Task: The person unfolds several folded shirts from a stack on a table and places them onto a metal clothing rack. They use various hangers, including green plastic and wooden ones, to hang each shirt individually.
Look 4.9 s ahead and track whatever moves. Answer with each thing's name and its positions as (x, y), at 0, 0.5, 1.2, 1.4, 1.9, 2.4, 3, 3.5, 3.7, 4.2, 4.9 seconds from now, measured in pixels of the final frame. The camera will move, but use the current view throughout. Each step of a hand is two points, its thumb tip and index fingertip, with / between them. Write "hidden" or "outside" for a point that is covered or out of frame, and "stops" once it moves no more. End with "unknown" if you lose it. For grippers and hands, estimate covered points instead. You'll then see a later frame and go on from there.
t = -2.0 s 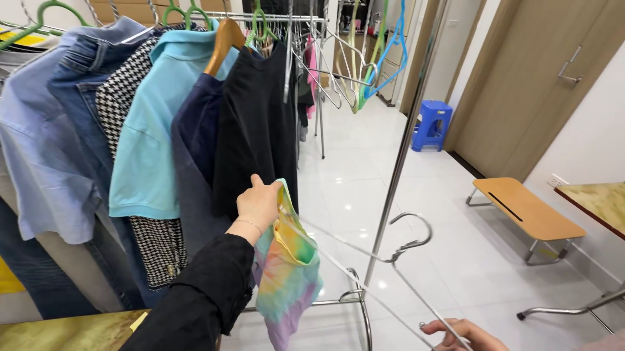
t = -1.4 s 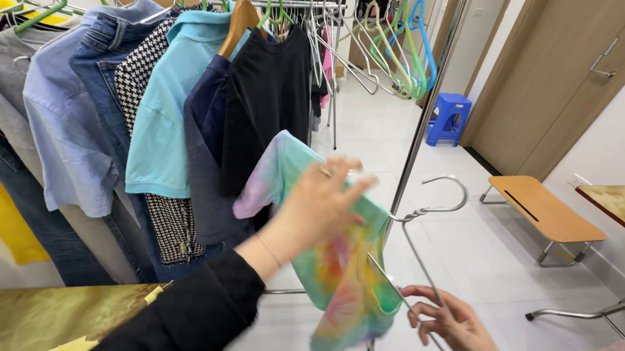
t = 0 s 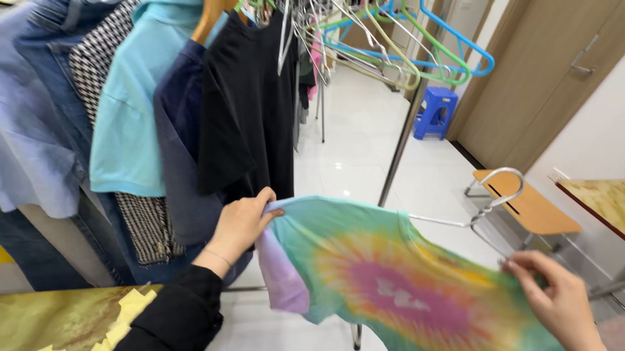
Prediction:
tie-dye shirt: (400, 283) (333, 203) (253, 107) (260, 109) (276, 141) (270, 125) stops
silver wire hanger: (464, 239) (377, 140) (271, 20) (273, 4) (278, 16) (278, 16) (278, 16) hidden hidden hidden hidden
left hand: (283, 213)/(269, 206) (294, 96)/(269, 68) (244, 71)/(243, 39) (244, 72)/(241, 34) (242, 124)/(242, 86) (254, 236)/(266, 208) outside unknown

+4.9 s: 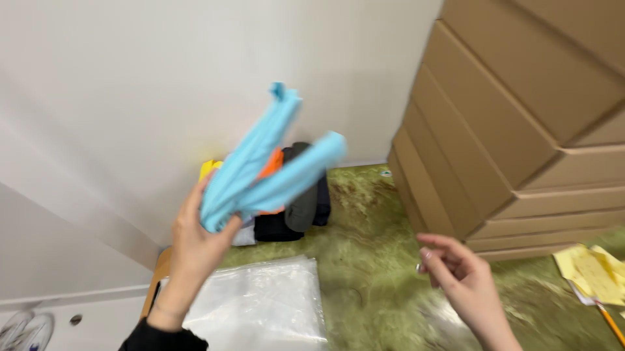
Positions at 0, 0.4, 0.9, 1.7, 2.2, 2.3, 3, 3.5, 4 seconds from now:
light blue polo shirt: (249, 180) outside outside outside hidden hidden hidden hidden hidden
left hand: (236, 219)/(217, 169) outside/(530, 290) outside outside unknown
right hand: (425, 256)/(418, 241) outside outside outside outside outside unknown

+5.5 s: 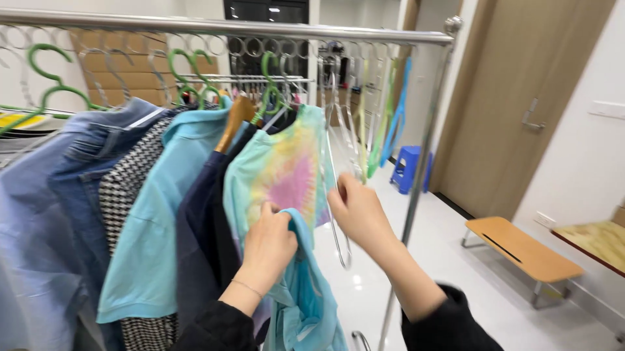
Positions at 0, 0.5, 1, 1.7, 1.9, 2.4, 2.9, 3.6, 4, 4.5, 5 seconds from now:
light blue polo shirt: (303, 297) outside outside outside outside outside outside (317, 292) (289, 224) (294, 193) (297, 203)
silver wire hanger: (335, 185) (366, 296) outside outside outside outside outside (307, 227) (299, 150) (301, 102) (298, 101)
left hand: (284, 234)/(288, 229) (295, 284)/(301, 275) outside outside outside outside outside/(371, 334) (318, 186)/(298, 161) (288, 174)/(277, 152) (300, 182)/(289, 166) (308, 273)/(292, 250)

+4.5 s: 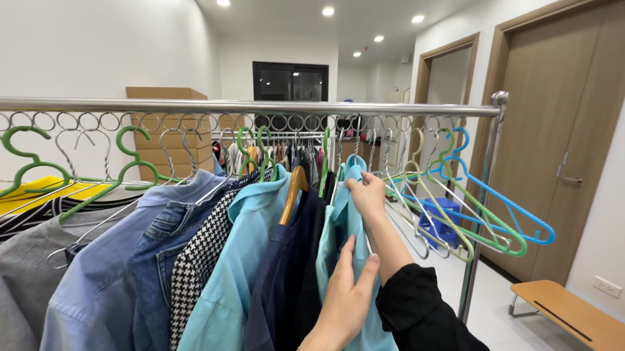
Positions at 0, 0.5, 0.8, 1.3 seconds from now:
light blue polo shirt: (356, 263) (365, 276) (363, 291) (363, 291)
left hand: (373, 256)/(352, 236) outside/(356, 328) outside outside
right hand: (347, 182)/(362, 173) (366, 302)/(361, 272) outside outside

